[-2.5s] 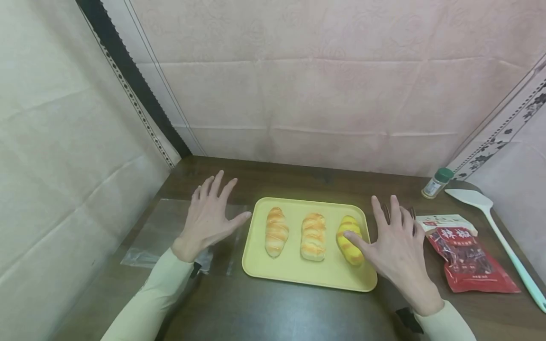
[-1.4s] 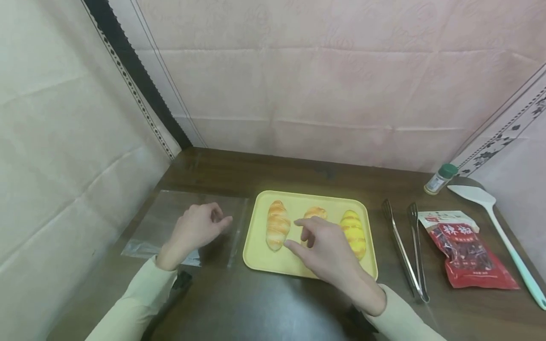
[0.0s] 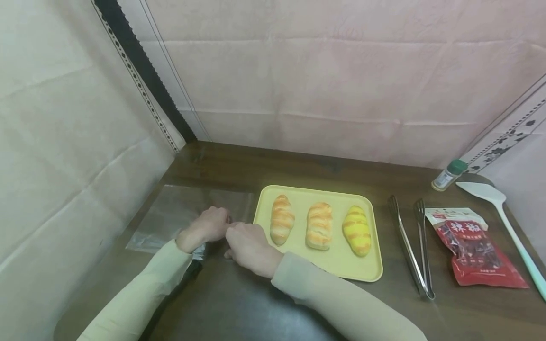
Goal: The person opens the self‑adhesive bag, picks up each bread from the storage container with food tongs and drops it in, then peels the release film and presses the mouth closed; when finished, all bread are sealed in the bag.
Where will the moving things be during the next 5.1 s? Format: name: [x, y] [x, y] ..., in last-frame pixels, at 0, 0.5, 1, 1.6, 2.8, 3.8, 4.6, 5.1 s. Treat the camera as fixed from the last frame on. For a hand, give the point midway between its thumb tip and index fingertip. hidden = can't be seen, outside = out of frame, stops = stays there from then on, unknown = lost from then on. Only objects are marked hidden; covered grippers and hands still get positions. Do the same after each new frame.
clear plastic bag: [186, 218] [189, 217] [188, 215] [184, 216] [187, 212] [187, 211] [191, 206] [191, 206]
left hand: [229, 228] [232, 228] [225, 220] [217, 216] [214, 224] [212, 230] [204, 225] [211, 223]
right hand: [228, 252] [230, 254] [234, 246] [227, 243] [217, 245] [217, 247] [214, 242] [219, 238]

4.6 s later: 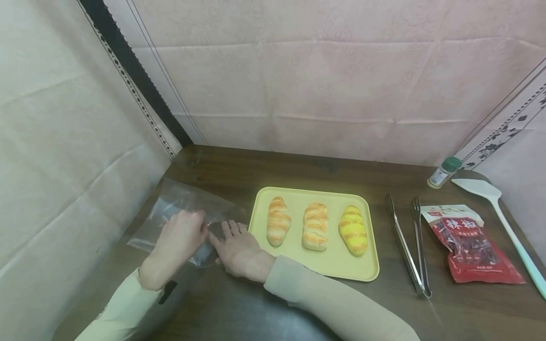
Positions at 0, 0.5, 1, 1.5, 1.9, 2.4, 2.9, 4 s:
clear plastic bag: [186, 210] [186, 210] [189, 213] [186, 214] [178, 218] stops
metal food tongs: [410, 246] [410, 246] [410, 246] [410, 246] [410, 246] [407, 243] [406, 234] [354, 233]
left hand: [200, 229] [207, 226] [208, 223] [206, 225] [204, 227] [208, 226] stops
right hand: [210, 245] [215, 242] [244, 245] [320, 242] [395, 235] [408, 250] [411, 246] [362, 247]

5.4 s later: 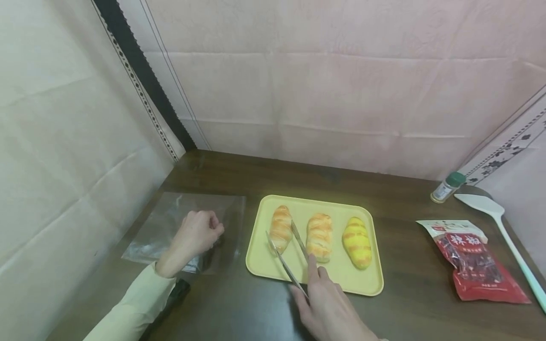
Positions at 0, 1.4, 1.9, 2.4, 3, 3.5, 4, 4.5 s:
clear plastic bag: [183, 224] [185, 223] [182, 222] [184, 221] [200, 215] [195, 210] stops
metal food tongs: [295, 261] [297, 255] [304, 252] [282, 255] [266, 251] [250, 236] [240, 234] [241, 237]
tapered orange-striped bread roll: [281, 229] [277, 224] [277, 222] [246, 227] [235, 234] [215, 214] [203, 206] [203, 207]
left hand: [215, 230] [217, 228] [214, 226] [216, 226] [219, 224] [223, 225] [218, 220] [216, 217]
right hand: [299, 269] [307, 275] [315, 278] [298, 283] [283, 270] [260, 249] [249, 252] [252, 257]

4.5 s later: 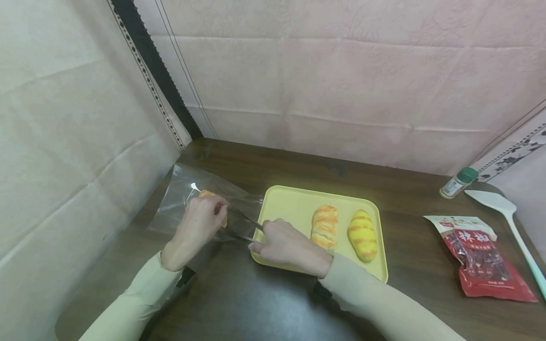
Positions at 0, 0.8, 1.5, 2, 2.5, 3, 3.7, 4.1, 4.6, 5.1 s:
clear plastic bag: [200, 201] [205, 191] [207, 199] [202, 209] stops
metal food tongs: [247, 228] [248, 223] [241, 208] [236, 211] [245, 217] [265, 232] [309, 258] [347, 265] [356, 271] [350, 268]
tapered orange-striped bread roll: [210, 197] [216, 195] [212, 182] [201, 193] stops
left hand: [222, 207] [207, 214] [229, 217] stops
right hand: [257, 247] [257, 240] [250, 224] [244, 225] [253, 233] [278, 247] [317, 281] [351, 289] [359, 291] [355, 289]

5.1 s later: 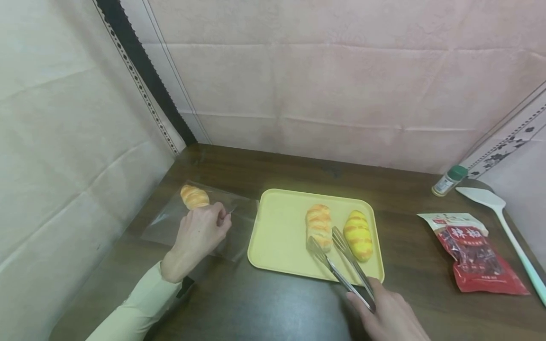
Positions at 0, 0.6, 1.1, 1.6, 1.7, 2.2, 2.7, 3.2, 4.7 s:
metal food tongs: [347, 268] [345, 260] [345, 258] [347, 255] [347, 255] [341, 252] [309, 254] [279, 242] [254, 224]
rectangular orange-striped bread roll: [319, 227] [317, 222] [317, 222] [316, 220] [316, 220] [305, 217] [265, 225] [242, 222] [217, 202]
right hand: [352, 289] [354, 280] [356, 281] [358, 278] [357, 276] [354, 275] [324, 274] [296, 258] [262, 238]

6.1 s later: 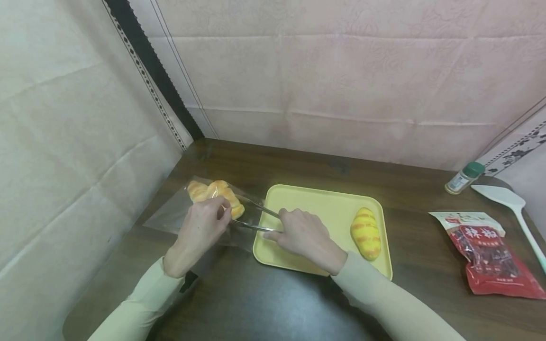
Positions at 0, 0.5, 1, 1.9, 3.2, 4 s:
metal food tongs: [262, 219] [276, 228] [305, 241] [377, 264] [393, 267] [398, 266]
left hand: [225, 210] [226, 209] [226, 209] [229, 209] [229, 215] [224, 223]
right hand: [273, 233] [291, 243] [319, 260] [386, 288] [406, 287] [405, 284]

